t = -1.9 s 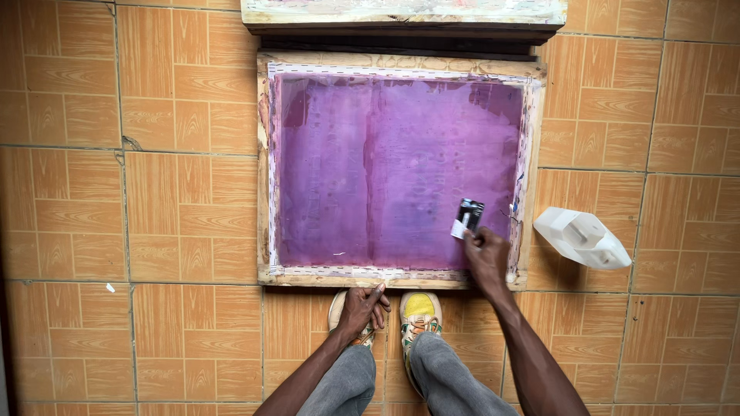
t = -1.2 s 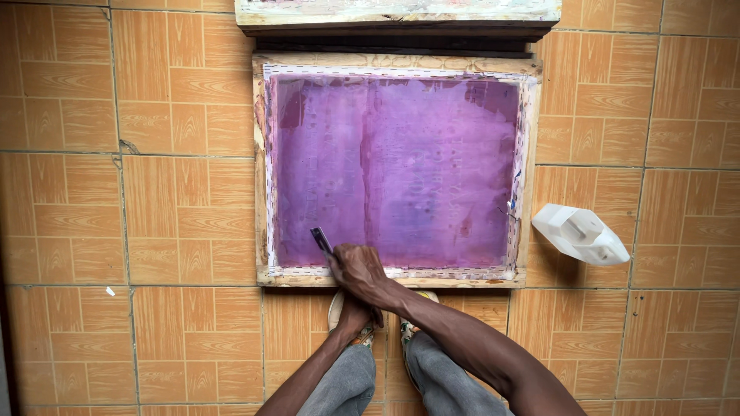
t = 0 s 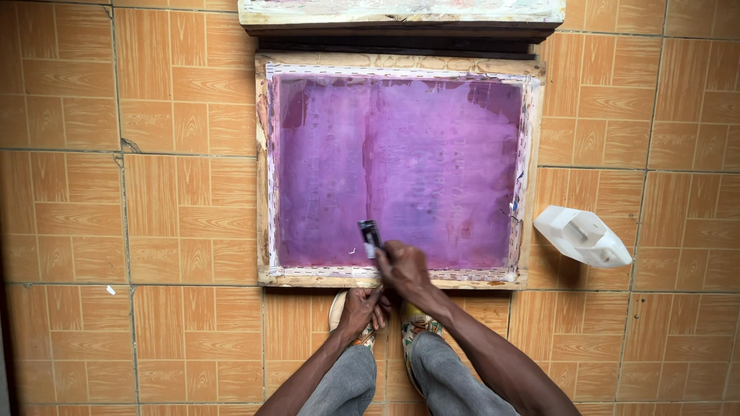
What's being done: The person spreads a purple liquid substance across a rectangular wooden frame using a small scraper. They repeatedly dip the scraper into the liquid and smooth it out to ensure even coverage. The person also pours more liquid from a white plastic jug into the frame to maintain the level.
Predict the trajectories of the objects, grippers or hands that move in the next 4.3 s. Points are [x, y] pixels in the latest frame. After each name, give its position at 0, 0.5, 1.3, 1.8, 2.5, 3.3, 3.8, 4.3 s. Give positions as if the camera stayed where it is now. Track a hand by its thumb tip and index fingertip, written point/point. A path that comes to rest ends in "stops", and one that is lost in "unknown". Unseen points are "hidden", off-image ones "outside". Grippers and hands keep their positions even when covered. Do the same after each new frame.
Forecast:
small black and white scraper card: [370, 238] [484, 231] [481, 237] [480, 168] [491, 242] [483, 196] [478, 223] [481, 157]
right hand: [374, 257]/[384, 261] [484, 247]/[490, 256] [496, 228]/[498, 237] [497, 170]/[500, 174] [507, 231]/[502, 239] [502, 196]/[500, 198] [495, 214]/[492, 221] [498, 155]/[498, 161]

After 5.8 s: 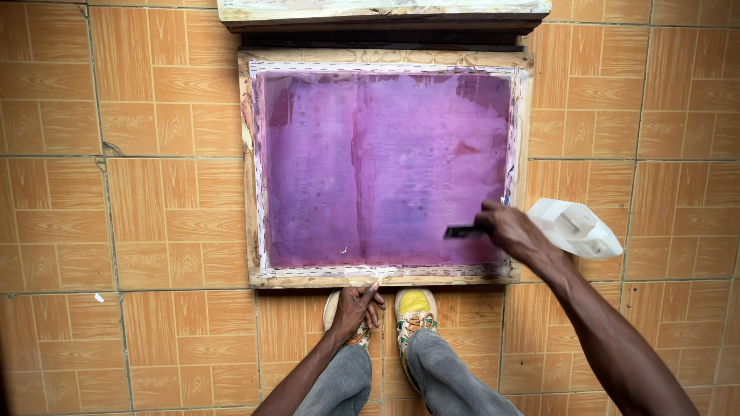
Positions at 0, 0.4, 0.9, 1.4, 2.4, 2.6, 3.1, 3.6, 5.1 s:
small black and white scraper card: [464, 231] [473, 212] [481, 116] [482, 92] [467, 262] [464, 249] [464, 152] [477, 77] [470, 254]
right hand: [483, 227]/[476, 240] [485, 203]/[481, 213] [495, 122]/[495, 126] [497, 103]/[488, 99] [487, 255]/[482, 260] [477, 236]/[474, 246] [489, 146]/[480, 154] [493, 80]/[487, 84] [487, 249]/[480, 251]

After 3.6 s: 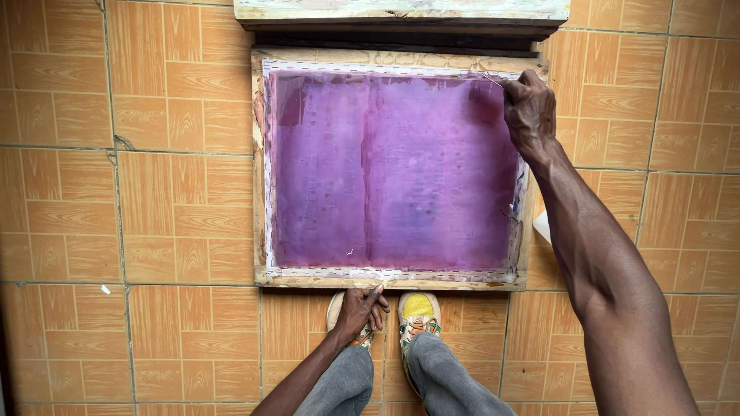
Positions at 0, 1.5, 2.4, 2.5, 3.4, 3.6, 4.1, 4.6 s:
small black and white scraper card: [491, 79] [477, 257] [501, 144] [498, 149] [468, 259] [463, 260] [457, 252] [462, 172]
right hand: [507, 82]/[501, 87] [494, 253]/[487, 255] [516, 148]/[514, 146] [516, 151]/[507, 148] [487, 270]/[476, 259] [485, 270]/[471, 259] [474, 248]/[467, 249] [480, 171]/[473, 172]

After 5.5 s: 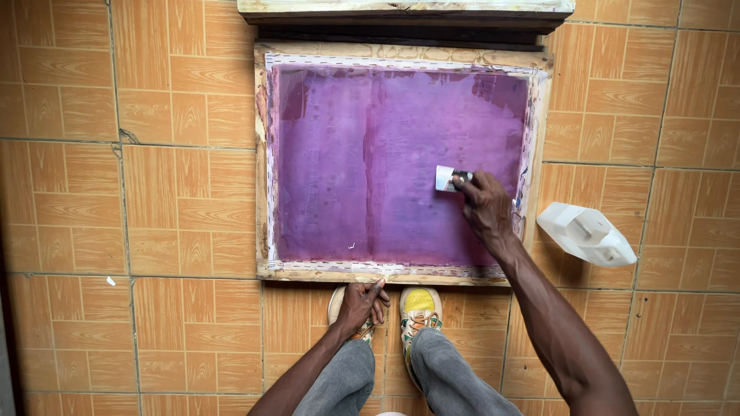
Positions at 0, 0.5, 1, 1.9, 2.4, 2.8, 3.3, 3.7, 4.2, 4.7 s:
small black and white scraper card: [453, 179] [449, 229] [439, 245] [445, 136] [429, 155] [412, 223] [402, 255] [396, 242] [416, 147] [434, 120]
right hand: [466, 188]/[457, 186] [465, 241]/[454, 230] [456, 248]/[450, 243] [456, 141]/[457, 140] [442, 168]/[431, 163] [435, 232]/[416, 226] [421, 260]/[414, 255] [417, 241]/[408, 238] [429, 156]/[429, 153] [444, 134]/[440, 128]

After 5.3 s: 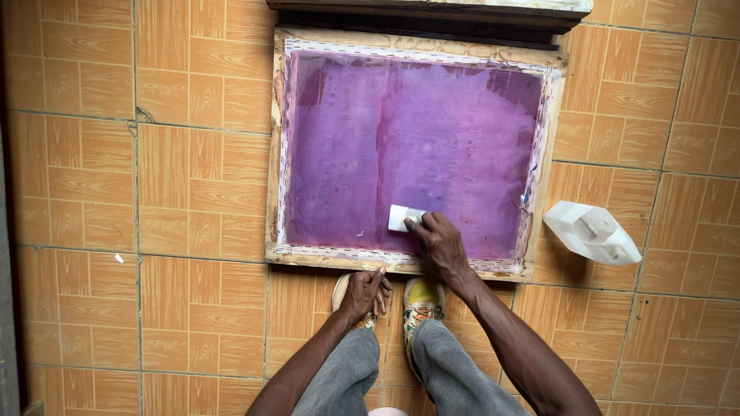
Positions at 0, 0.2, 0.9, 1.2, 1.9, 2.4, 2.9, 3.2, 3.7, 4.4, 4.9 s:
small black and white scraper card: [406, 218] [403, 237] [401, 193] [446, 136] [505, 105] [391, 140] [356, 188] [398, 153] [519, 113] [467, 89] [369, 131]
right hand: [421, 233]/[408, 224] [421, 246]/[408, 242] [418, 201]/[410, 196] [455, 153]/[451, 142] [500, 124]/[499, 112] [400, 158]/[393, 143] [364, 194]/[354, 176] [407, 162]/[405, 141] [520, 124]/[529, 103] [463, 105]/[466, 106] [374, 145]/[367, 131]

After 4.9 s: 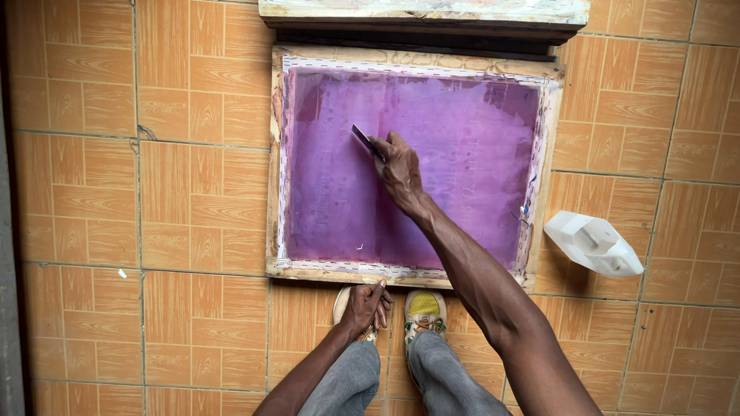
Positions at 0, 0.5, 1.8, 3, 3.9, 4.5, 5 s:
small black and white scraper card: [368, 142] [361, 157] [494, 88] [441, 110] [426, 114] [345, 91] [308, 187]
right hand: [372, 156]/[365, 142] [369, 170]/[361, 145] [487, 105]/[488, 97] [444, 126]/[440, 110] [431, 137]/[426, 112] [359, 112]/[345, 99] [324, 189]/[323, 195]

